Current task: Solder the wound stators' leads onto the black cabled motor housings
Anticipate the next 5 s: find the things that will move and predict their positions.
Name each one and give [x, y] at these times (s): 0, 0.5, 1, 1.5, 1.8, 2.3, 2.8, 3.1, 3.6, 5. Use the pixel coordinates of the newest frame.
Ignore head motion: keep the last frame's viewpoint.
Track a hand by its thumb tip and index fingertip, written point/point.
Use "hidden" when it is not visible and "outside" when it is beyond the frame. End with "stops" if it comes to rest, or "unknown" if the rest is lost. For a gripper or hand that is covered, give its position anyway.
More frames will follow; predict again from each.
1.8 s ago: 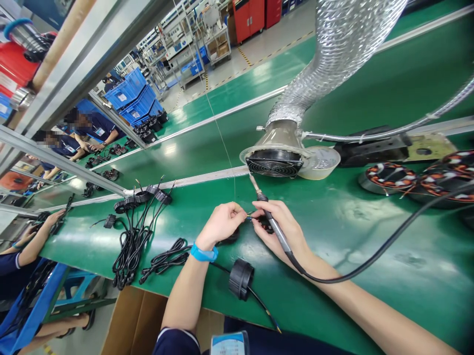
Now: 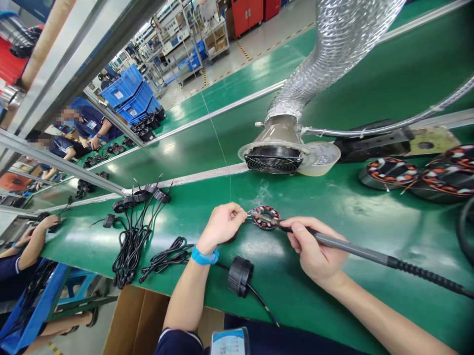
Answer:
soldering iron: [330, 242] [298, 233] [273, 230] [275, 233] [281, 235] [278, 229] [318, 278] [315, 279] [322, 275] [277, 229]
left hand: [245, 214]/[245, 221] [245, 214]/[245, 221] [250, 216]/[248, 221] [254, 221]/[249, 224] [251, 219]/[247, 224] [253, 225]/[248, 232] [250, 223]/[248, 230] [250, 223]/[248, 230] [251, 223]/[249, 230] [245, 228]/[238, 227]
right hand: [293, 222]/[282, 225] [275, 217]/[268, 210] [258, 216]/[249, 202] [260, 222]/[252, 209] [260, 226]/[257, 211] [259, 222]/[258, 205] [285, 249]/[278, 251] [285, 251]/[276, 256] [291, 250]/[281, 252] [261, 226]/[255, 209]

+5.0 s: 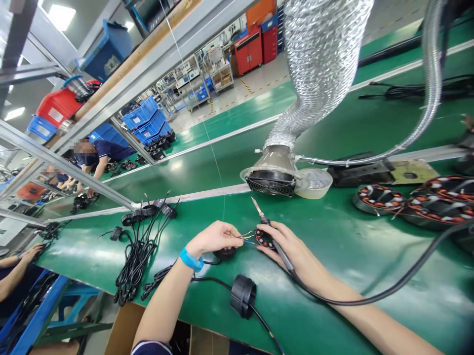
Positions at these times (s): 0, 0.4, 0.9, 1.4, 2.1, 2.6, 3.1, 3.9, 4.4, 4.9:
soldering iron: [278, 248] [279, 248] [279, 248] [278, 248] [279, 248] [380, 302] outside [282, 252] [279, 249] [282, 249]
wound stator ring: [265, 238] [264, 238] [264, 238] [263, 238] [264, 237] [237, 211] [232, 204] stops
black motor housing with cable: [225, 251] [229, 249] [233, 247] [233, 246] [233, 244] [212, 216] [205, 215] stops
wound stator ring: hidden hidden hidden hidden hidden outside outside [264, 242] [268, 241] [269, 241]
left hand: [247, 244]/[241, 244] [264, 246]/[251, 249] [264, 233]/[252, 238] [261, 228]/[250, 235] [263, 231]/[250, 236] [233, 199]/[225, 204] [204, 189]/[203, 190] [242, 237]/[243, 245] [258, 237]/[251, 243] [256, 232]/[254, 244]
right hand: [262, 244]/[257, 227] [263, 245]/[258, 228] [264, 244]/[259, 227] [263, 244]/[259, 227] [262, 245]/[258, 226] [349, 275]/[335, 256] outside [266, 250]/[255, 232] [264, 251]/[260, 229] [266, 250]/[261, 230]

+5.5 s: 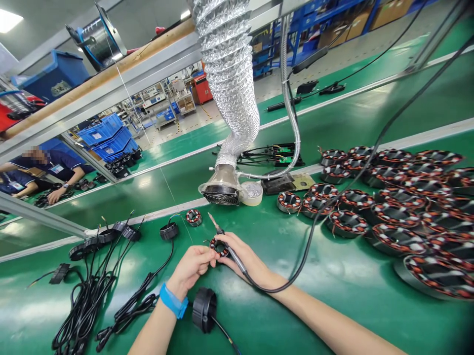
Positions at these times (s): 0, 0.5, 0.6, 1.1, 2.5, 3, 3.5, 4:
wound stator ring: [220, 247] [220, 246] [222, 245] [221, 246] [210, 250] [205, 255] [210, 250] [211, 250]
black motor housing with cable: [204, 310] [204, 310] [204, 310] [195, 275] [191, 278] [193, 281] [192, 286] [192, 276]
left hand: [218, 251]/[218, 261] outside/[225, 354] outside/[225, 343] [207, 286]/[209, 283] [206, 248]/[205, 251] [211, 257]/[210, 263] [210, 254]/[209, 259] [206, 246]/[205, 250]
right hand: [220, 256]/[214, 240] [222, 255]/[217, 237] [222, 254]/[218, 237] [223, 254]/[218, 235] [210, 249]/[212, 235] [204, 248]/[202, 235] [209, 245]/[207, 233] [214, 239]/[210, 232]

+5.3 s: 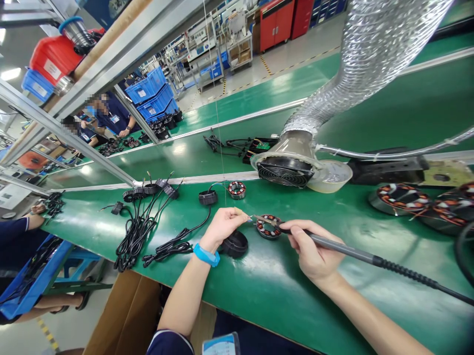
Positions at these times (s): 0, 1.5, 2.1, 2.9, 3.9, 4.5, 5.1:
soldering iron: [326, 243] [280, 233] [281, 233] [328, 253] [333, 254] [280, 237] [281, 239]
black motor housing with cable: [234, 244] [237, 248] [237, 249] stops
left hand: [253, 218]/[248, 221] [258, 224]/[251, 228] [256, 220]/[249, 225] [257, 224]/[249, 231] [257, 223]/[250, 230] [258, 222]/[249, 230] [263, 236]/[254, 236]
right hand: [291, 225]/[282, 228] [260, 221]/[254, 210] [261, 222]/[259, 211] [297, 228]/[282, 232] [306, 228]/[287, 237] [261, 224]/[256, 212] [266, 228]/[257, 216]

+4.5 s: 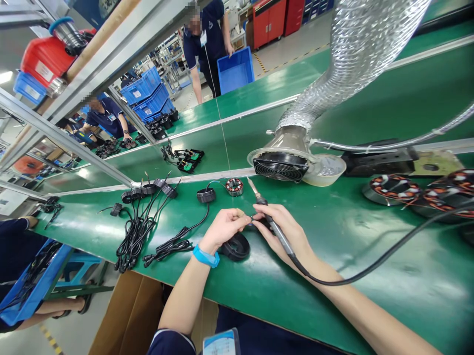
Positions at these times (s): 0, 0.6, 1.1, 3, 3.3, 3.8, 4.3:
soldering iron: [277, 231] [279, 233] [275, 241] [344, 271] [342, 268] [283, 233] [284, 230]
left hand: [256, 218]/[247, 225] [261, 231]/[252, 232] [259, 225]/[252, 228] [264, 227]/[253, 230] [264, 226]/[253, 230] [264, 226]/[254, 229] [252, 239]/[242, 234]
right hand: [259, 219]/[253, 207] [263, 223]/[255, 212] [262, 228]/[251, 216] [314, 248]/[297, 246] [311, 243]/[296, 241] [264, 229]/[261, 207] [265, 229]/[264, 212]

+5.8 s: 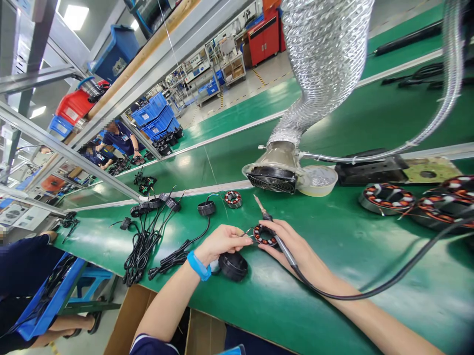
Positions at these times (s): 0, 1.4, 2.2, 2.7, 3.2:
soldering iron: [280, 243] [279, 244] [280, 245] [284, 244] [303, 258]
wound stator ring: [265, 235] [265, 235] [265, 236] [254, 230] hidden
black motor housing with cable: [233, 265] [235, 265] [235, 263] [231, 244] hidden
left hand: [255, 241]/[245, 246] [256, 235]/[246, 241] [252, 232]/[247, 239] [243, 213]/[240, 221] unknown
right hand: [263, 243]/[259, 224] [263, 243]/[259, 224] [264, 242]/[259, 224] [265, 242]/[262, 221] [289, 239]/[280, 225]

